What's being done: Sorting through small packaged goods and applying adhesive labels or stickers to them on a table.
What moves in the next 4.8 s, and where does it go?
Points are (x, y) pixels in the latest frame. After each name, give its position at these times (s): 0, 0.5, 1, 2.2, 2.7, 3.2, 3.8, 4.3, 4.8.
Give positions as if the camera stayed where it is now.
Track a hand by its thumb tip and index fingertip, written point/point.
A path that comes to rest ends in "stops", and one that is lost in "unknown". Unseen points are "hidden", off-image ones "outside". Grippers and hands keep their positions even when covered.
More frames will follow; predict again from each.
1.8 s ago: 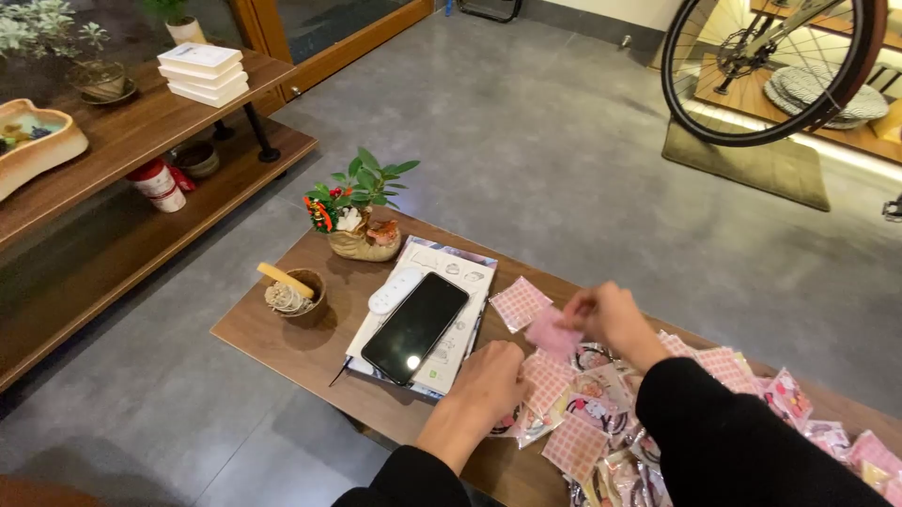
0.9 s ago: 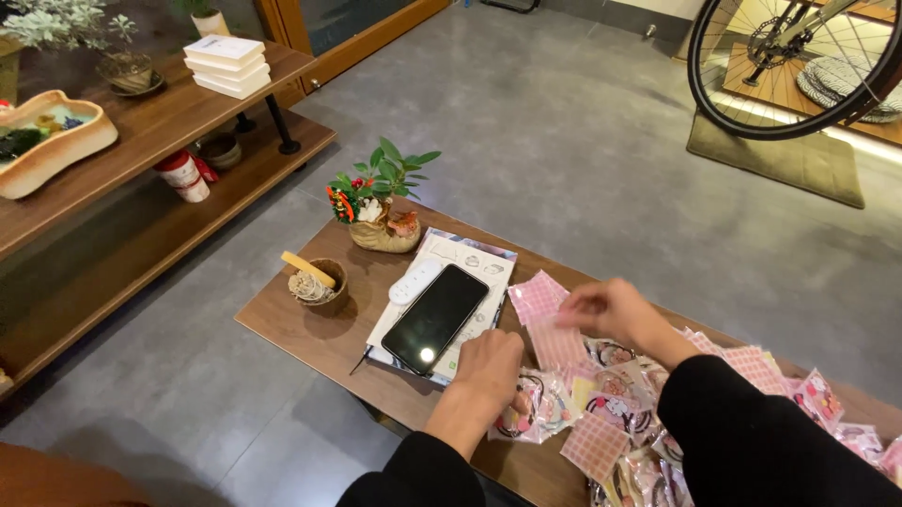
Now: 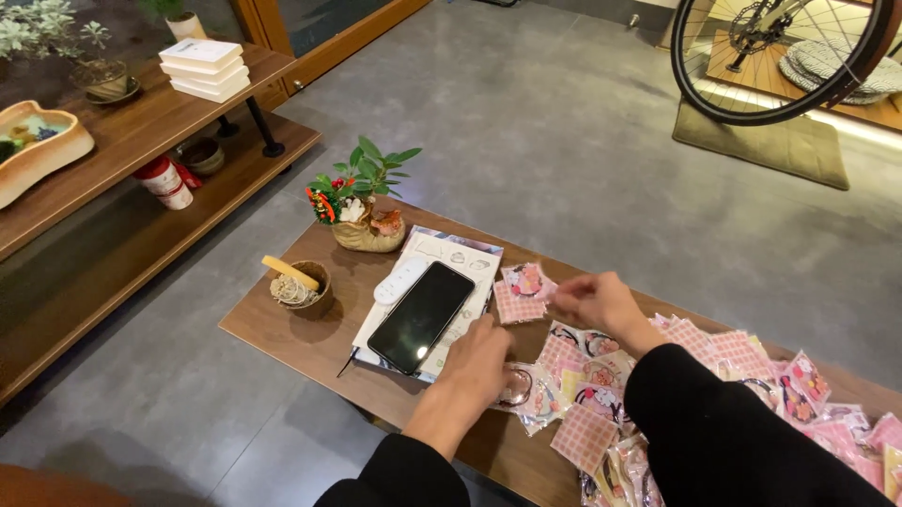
clear packet with dark hair tie: (516, 386) (513, 371) (520, 324) (522, 329) hidden hidden hidden hidden hidden
packet with blue hair tie: (543, 401) (543, 401) (543, 401) (523, 418) (515, 324) (513, 336) hidden hidden hidden
pink checked packet: (584, 437) (584, 437) (584, 437) (584, 437) (584, 437) (530, 430) (513, 325) stops
packet with black hair tie: hidden hidden hidden (562, 345) (562, 345) (560, 345) (549, 290) (523, 279) (523, 279)
cream packet with black hair tie: hidden hidden hidden hidden hidden hidden (604, 352) (609, 355) (572, 300)
pink cartoon hair tie packet: hidden hidden hidden hidden (559, 412) (559, 412) (559, 412) (559, 412) (542, 427)
left hand: (511, 383)/(508, 361) (513, 368)/(508, 367) (500, 316)/(498, 302) (529, 436)/(524, 387) (500, 333)/(489, 301) (533, 442)/(523, 423) (461, 362)/(489, 317) (551, 378)/(532, 383) (549, 429)/(528, 403)
right hand: (546, 306)/(550, 298) (553, 368)/(543, 354) (537, 377)/(542, 365) (561, 407)/(570, 357) (572, 417)/(582, 369) (550, 351)/(566, 332) (552, 290)/(565, 278) (603, 353)/(606, 339) (569, 307)/(579, 297)

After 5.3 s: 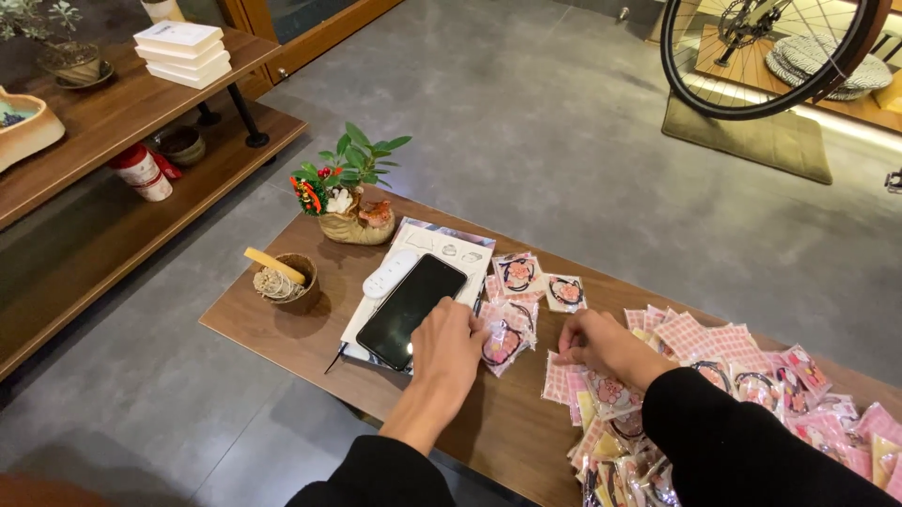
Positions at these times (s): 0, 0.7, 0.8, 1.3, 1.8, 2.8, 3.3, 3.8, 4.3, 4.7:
pink checked packet: (565, 377) (515, 287) stops
yellow flower hair tie packet: (610, 390) (610, 390) (614, 392) (555, 334) (542, 350) (542, 350) (542, 350) (542, 350) hidden hidden
bright pink checked packet: hidden (580, 396) (580, 396) (580, 396) (581, 394) (568, 316) stops
lilac hair tie packet: hidden hidden hidden (626, 408) (626, 408) (624, 397) (526, 319) (505, 357) hidden hidden
yellow checked packet: hidden hidden hidden hidden hidden (590, 408) (590, 408) (585, 403) (539, 321) (543, 319)
left hand: (484, 338)/(476, 341) (491, 336)/(480, 336) (511, 344)/(503, 346) (546, 331)/(532, 331) (549, 383)/(548, 353) (560, 373)/(548, 373) (541, 331)/(534, 327) (495, 324)/(477, 297) (529, 353)/(506, 316) (574, 390)/(554, 392)
right hand: (559, 366)/(562, 358) (597, 364)/(595, 347) (620, 372)/(613, 357) (565, 348)/(573, 333) (579, 386)/(578, 373) (627, 408)/(614, 376) (552, 326)/(555, 292) (581, 384)/(571, 386) (566, 315)/(572, 297) (613, 403)/(606, 376)

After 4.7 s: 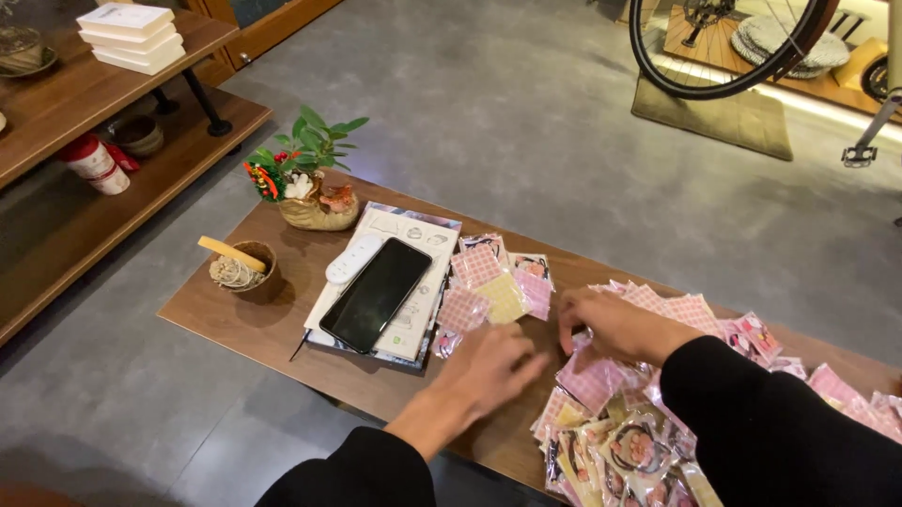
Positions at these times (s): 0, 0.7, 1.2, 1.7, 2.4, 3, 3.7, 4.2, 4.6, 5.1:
lilac checked packet: (591, 377) (531, 303) (538, 297) (538, 297) (538, 297) hidden hidden hidden hidden hidden
pale pink checked packet: hidden hidden (638, 309) (587, 281) (533, 316) stops
pastel hair tie packet: hidden hidden hidden hidden (665, 318) (536, 306) (491, 311) hidden hidden hidden
bright pink checked packet: hidden hidden (672, 399) (672, 399) (672, 399) (672, 399) (666, 385) (535, 322) (486, 322) (469, 321)
cream packet with dark hair tie: hidden hidden hidden hidden hidden hidden (636, 358) (640, 347) (642, 339) (518, 314)
left hand: (539, 369)/(521, 372) (518, 331)/(517, 302) (537, 384)/(534, 330) (540, 368)/(529, 340) (544, 388)/(540, 337) (536, 304)/(534, 310) (575, 344)/(576, 343) (538, 317)/(541, 309) (476, 314)/(474, 292) (498, 283)/(496, 272)
right hand: (578, 379)/(571, 354) (543, 295)/(546, 281) (634, 303)/(643, 297) (584, 265)/(591, 257) (645, 316)/(656, 309) (566, 301)/(569, 278) (665, 376)/(681, 362) (582, 336)/(583, 310) (625, 351)/(620, 325) (555, 321)/(558, 282)

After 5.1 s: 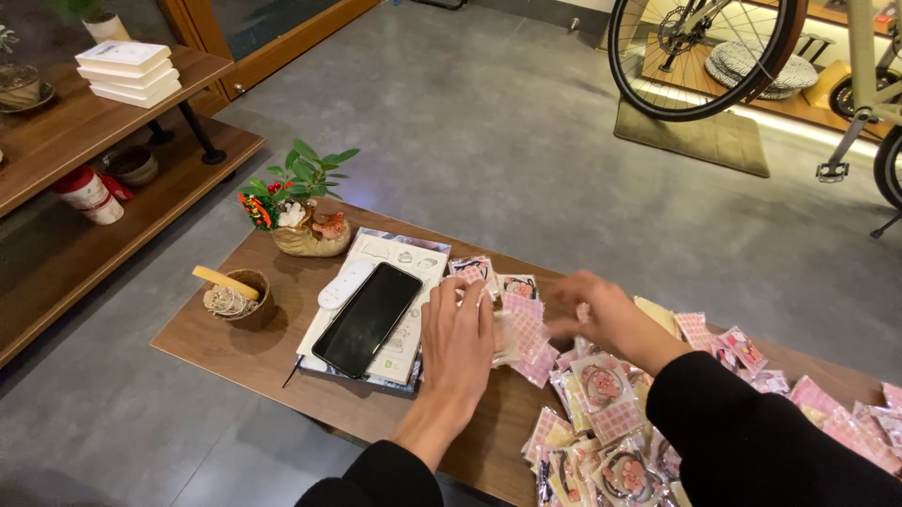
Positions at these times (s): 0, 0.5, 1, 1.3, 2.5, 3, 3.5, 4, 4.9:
cream packet with dark hair tie: (502, 335) (489, 372) (489, 372) (489, 372) hidden hidden hidden hidden hidden
left hand: (486, 303)/(484, 292) (551, 403)/(532, 408) (586, 415)/(576, 414) (523, 422)/(515, 404) (490, 375)/(499, 355) (512, 394)/(521, 354) (516, 386)/(528, 346) (519, 382)/(527, 348) (523, 380)/(526, 338)
right hand: (544, 339)/(546, 300) (612, 399)/(572, 362) (609, 368)/(599, 355) (564, 325)/(570, 301) unknown

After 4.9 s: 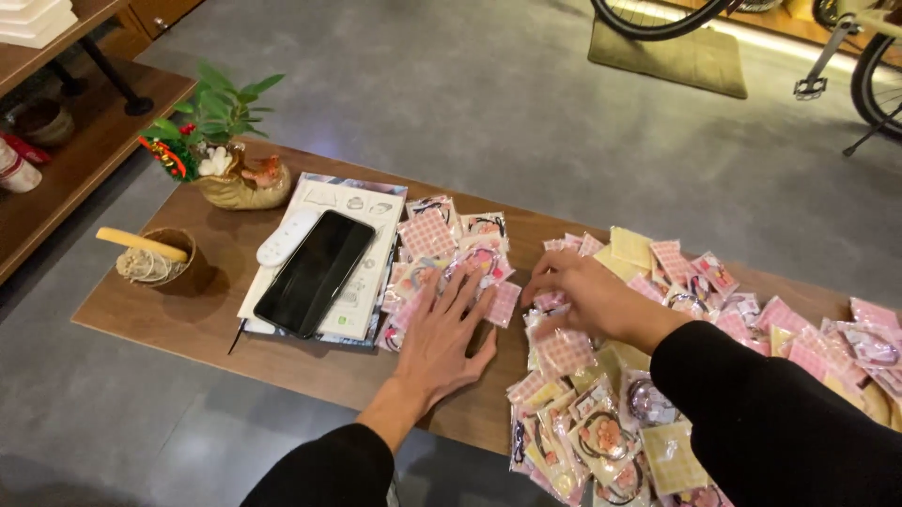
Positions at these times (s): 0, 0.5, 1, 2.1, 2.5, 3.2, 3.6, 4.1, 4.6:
yellow checked packet: hidden (535, 319) (513, 306) (513, 306) hidden hidden hidden hidden hidden
pink checked packet: (564, 349) (537, 281) (521, 270) (521, 270) (521, 270) hidden hidden hidden hidden
clear packet with black hair tie: hidden hidden outside (451, 481) (457, 428) (473, 268) (473, 268) (473, 268) hidden
left hand: (495, 329)/(496, 286) (499, 331)/(512, 276) (500, 332)/(505, 279) (491, 327)/(496, 304) (463, 307)/(479, 284) (451, 295)/(470, 254) (513, 329)/(516, 272) (508, 328)/(514, 278) (479, 327)/(502, 284)
right hand: (539, 345)/(535, 309) (522, 271)/(524, 258) outside (464, 485)/(481, 478) outside (506, 289)/(525, 255) (521, 308)/(509, 237) (514, 310)/(522, 242) (641, 253)/(637, 261)

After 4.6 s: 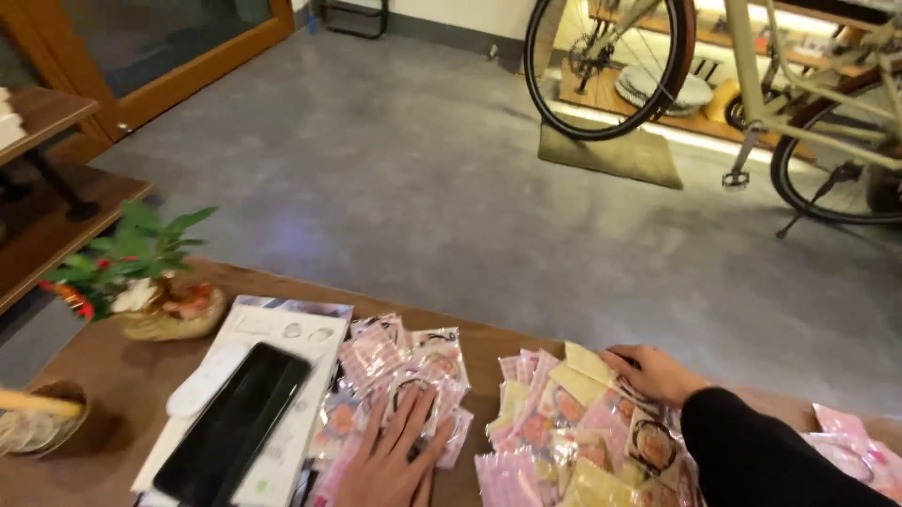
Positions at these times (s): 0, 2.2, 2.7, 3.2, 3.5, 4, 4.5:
yellow packet: hidden (553, 361) (582, 407) (648, 287) (573, 326) (444, 397) (457, 474)
pink checked packet: (626, 395) (626, 395) (594, 377) (563, 359) (545, 349) (425, 397) (411, 440)
right hand: (605, 359)/(602, 365) (554, 383)/(554, 363) (596, 422)/(580, 410) (661, 310)/(644, 295) (553, 334)/(597, 339) (454, 381)/(471, 390) (474, 403)/(477, 389)

